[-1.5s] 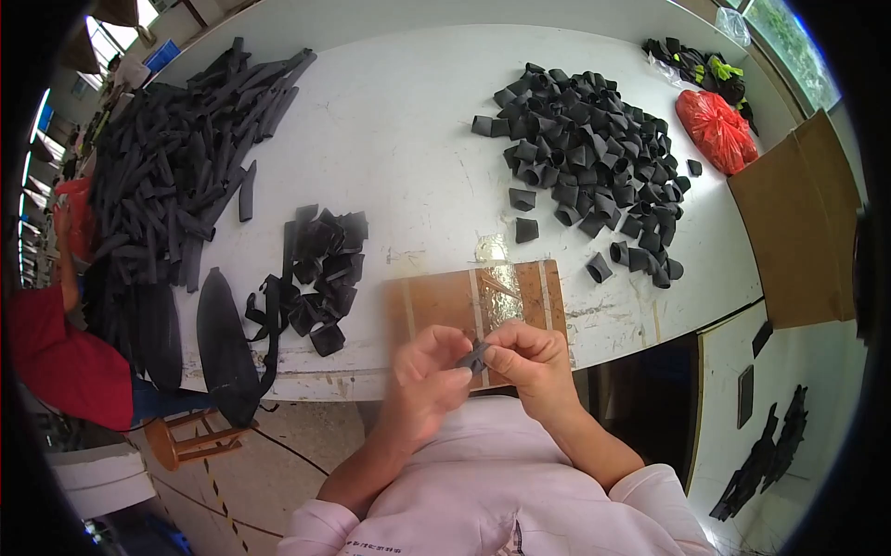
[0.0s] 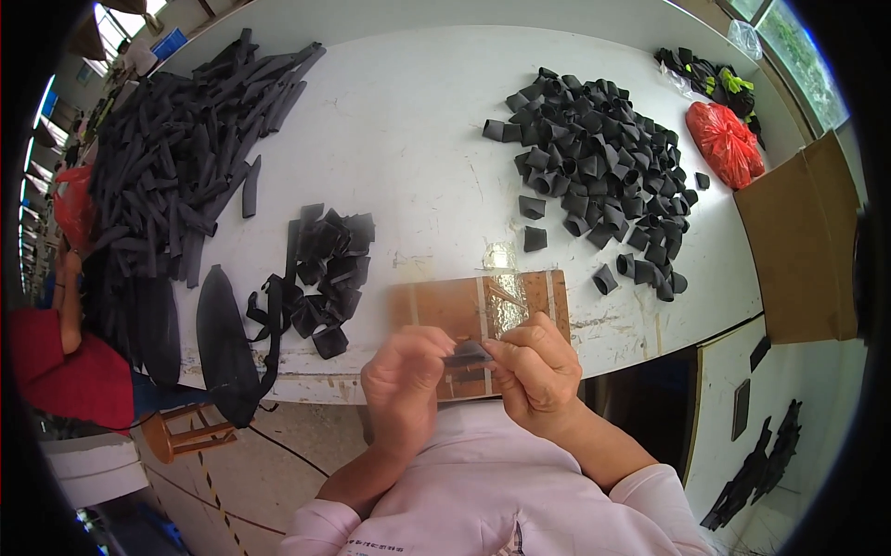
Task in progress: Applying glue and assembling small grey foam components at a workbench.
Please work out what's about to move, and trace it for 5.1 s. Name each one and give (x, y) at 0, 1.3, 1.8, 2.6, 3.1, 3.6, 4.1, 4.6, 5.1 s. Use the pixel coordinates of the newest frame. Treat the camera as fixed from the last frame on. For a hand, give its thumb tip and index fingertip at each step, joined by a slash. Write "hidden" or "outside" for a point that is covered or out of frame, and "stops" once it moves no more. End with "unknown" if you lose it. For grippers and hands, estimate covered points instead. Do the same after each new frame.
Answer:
small dark grey fabric sleeve: (468, 354) (446, 380) (472, 389) (465, 384) (475, 376) (471, 363) (484, 372) (475, 351) (460, 351)
left hand: (437, 361)/(438, 359) (428, 378)/(435, 368) (459, 405)/(455, 394) (449, 400)/(456, 393) (466, 388)/(464, 382) (455, 365)/(446, 347) (460, 366)/(460, 354) (466, 347)/(458, 307) (419, 353)/(421, 344)
right hand: (487, 356)/(488, 346) (468, 393)/(468, 378) (494, 395)/(491, 385) (489, 395)/(487, 389) (478, 392)/(484, 372) (484, 366)/(481, 352) (505, 358)/(503, 383) (481, 334)/(488, 337) (477, 371)/(493, 344)

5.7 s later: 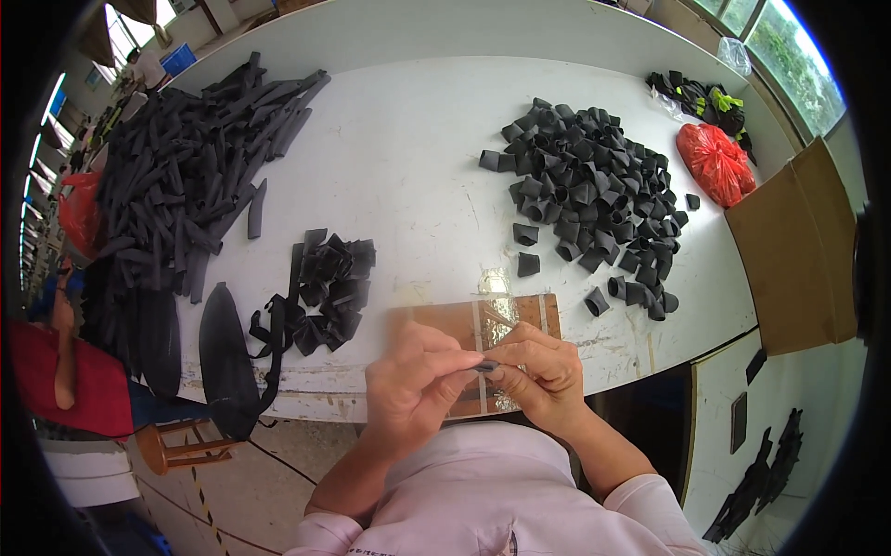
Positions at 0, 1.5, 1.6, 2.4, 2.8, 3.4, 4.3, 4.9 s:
small dark grey fabric sleeve: hidden hidden hidden (455, 376) (459, 371) (456, 369) (472, 394) (470, 374)
left hand: (475, 367)/(475, 355) (362, 327)/(351, 319) (363, 327)/(351, 318) (431, 386)/(434, 379) (451, 385)/(452, 384) (456, 390)/(450, 386) (452, 387)/(449, 374) (460, 361)/(451, 323)
right hand: (488, 377)/(489, 361) (607, 288)/(598, 298) (588, 307)/(579, 317) (457, 393)/(468, 388) (464, 398)/(474, 386) (467, 388)/(470, 376) (489, 387)/(487, 402) (482, 358)/(487, 352)

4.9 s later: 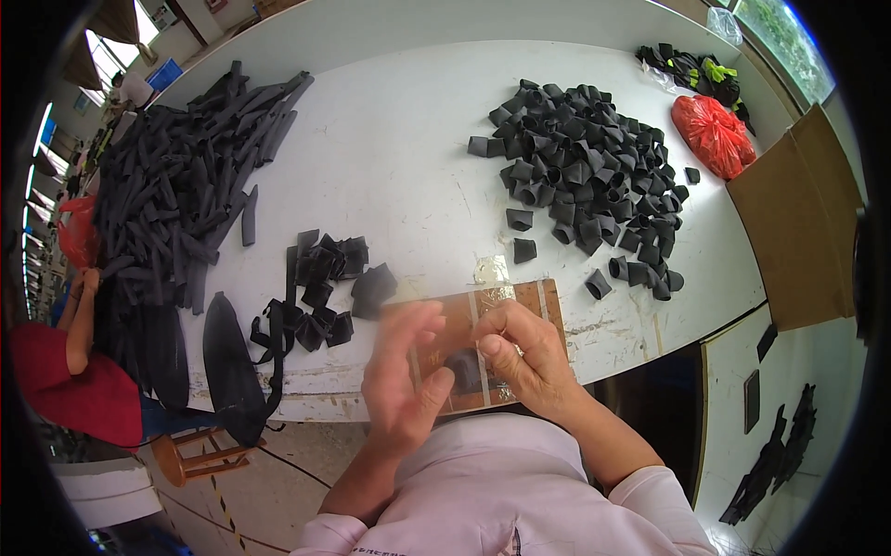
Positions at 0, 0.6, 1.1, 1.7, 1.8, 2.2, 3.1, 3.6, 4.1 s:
small dark grey fabric sleeve: (464, 370) (445, 366) (516, 353) (501, 377) (523, 346) hidden hidden hidden hidden
small dark grey fabric sleeve: hidden hidden hidden hidden hidden hidden (473, 396) (473, 378) (469, 380)
left hand: (451, 357)/(439, 319) (407, 369)/(411, 371) (464, 408)/(438, 363) (482, 390)/(478, 384) (444, 366)/(441, 361) (372, 297)/(366, 290) (445, 396)/(453, 383) (467, 393)/(463, 393) (454, 372)/(453, 367)
right hand: (473, 353)/(482, 345) (467, 371)/(469, 350) (535, 363)/(521, 374) (500, 387)/(497, 385) (531, 342)/(525, 345) (521, 337)/(510, 344) (487, 374)/(483, 378) (474, 394)/(483, 379) (482, 379)/(485, 368)

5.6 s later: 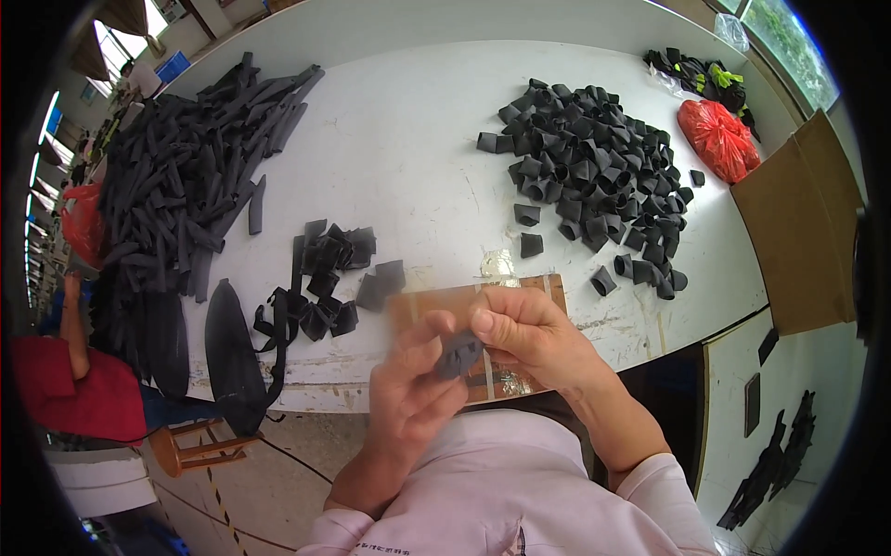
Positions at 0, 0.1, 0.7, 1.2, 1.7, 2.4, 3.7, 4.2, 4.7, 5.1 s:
small dark grey fabric sleeve: (370, 292) (370, 292) (370, 292) (370, 292) (408, 324) (480, 379) (481, 348) (471, 369) (480, 384) (469, 353)
left hand: (432, 348)/(444, 332) (436, 345)/(453, 332) (414, 344)/(424, 342) (431, 349)/(433, 350) (388, 280)/(369, 270) (462, 394)/(455, 367) (466, 365)/(462, 359) (460, 383)/(455, 359) (449, 374)/(442, 353) (447, 341)/(440, 314)
right hand: (478, 318)/(479, 349) (475, 325)/(477, 350) (464, 372)/(478, 338) (484, 348)/(481, 338) (524, 334)/(506, 349) (488, 370)/(480, 366) (487, 378)/(486, 354) (485, 373)/(486, 356) (493, 353)/(489, 375) (476, 330)/(480, 340)

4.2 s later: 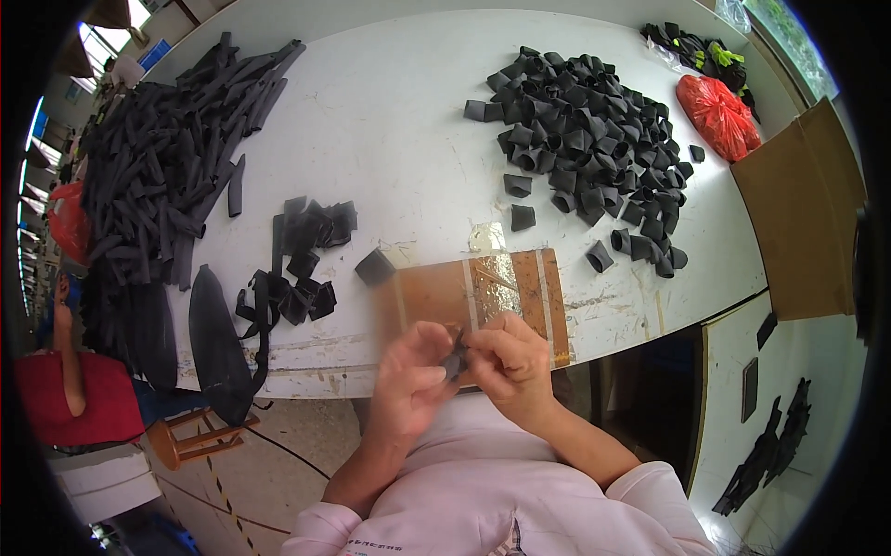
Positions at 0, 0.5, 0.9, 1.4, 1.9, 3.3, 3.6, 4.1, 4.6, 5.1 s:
small dark grey fabric sleeve: (455, 356) (464, 375) (453, 338) (426, 331) (442, 338) (508, 336) hidden hidden hidden hidden
small dark grey fabric sleeve: (374, 268) (374, 268) (374, 268) (374, 268) (374, 268) (374, 268) (374, 268) (403, 305) (459, 341) (468, 345)
left hand: (445, 370)/(439, 343) (430, 363)/(422, 340) (429, 325)/(421, 295) (378, 326)/(391, 328) (399, 332)/(410, 329) (445, 348)/(436, 343) (365, 271)/(352, 267) (385, 322)/(384, 322) (449, 351)/(451, 352) (467, 358)/(466, 358)
right hand: (473, 357)/(474, 339) (477, 339)/(475, 362) (460, 312)/(466, 323) (453, 350)/(460, 317) (465, 340)/(468, 322) (528, 352)/(521, 345) (604, 200)/(597, 182) (461, 374)/(469, 356) (489, 357)/(492, 349) (474, 381)/(483, 346)

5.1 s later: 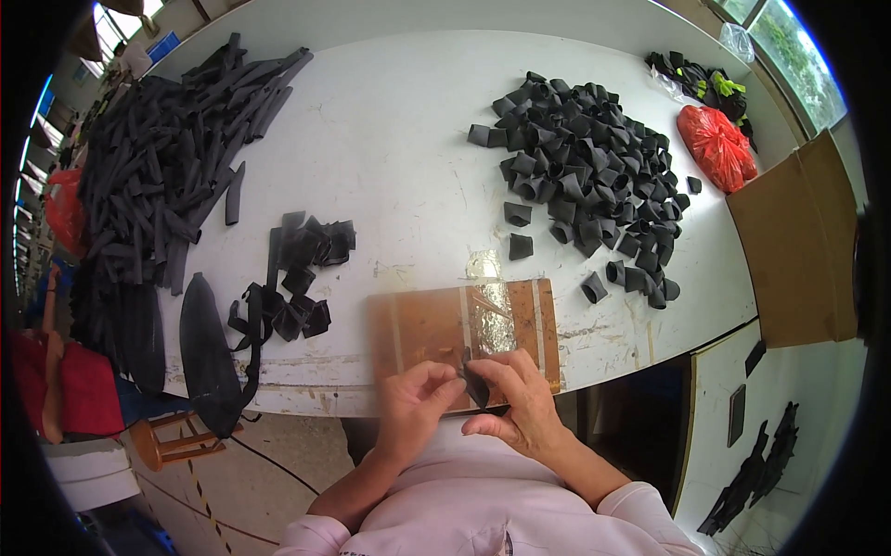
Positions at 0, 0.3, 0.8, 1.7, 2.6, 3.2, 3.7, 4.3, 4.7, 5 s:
small dark grey fabric sleeve: (476, 385) (468, 379) (464, 392) (446, 375) (472, 359) hidden hidden hidden hidden hidden
small dark grey fabric sleeve: hidden hidden hidden hidden hidden hidden (409, 368) (449, 368) stops
bunch of dark grey fabric sleeves: (334, 242) (334, 242) (334, 242) (334, 242) (334, 242) (343, 252) (346, 263) stops
left hand: (463, 385)/(461, 385) (457, 381)/(455, 379) (450, 386)/(444, 376) (416, 369)/(419, 357) (433, 349)/(429, 347) (356, 275)/(349, 270) (401, 373)/(405, 355) (426, 380)/(428, 366) (447, 389)/(438, 382) (443, 388)/(437, 383)
right hand: (469, 408)/(479, 374) (469, 386)/(470, 372) (481, 380)/(482, 393) (448, 393)/(468, 351) (502, 354)/(501, 342) (467, 389)/(469, 390) (426, 391)/(428, 379) (450, 395)/(467, 395) (458, 395)/(471, 398) (457, 400)/(470, 393)

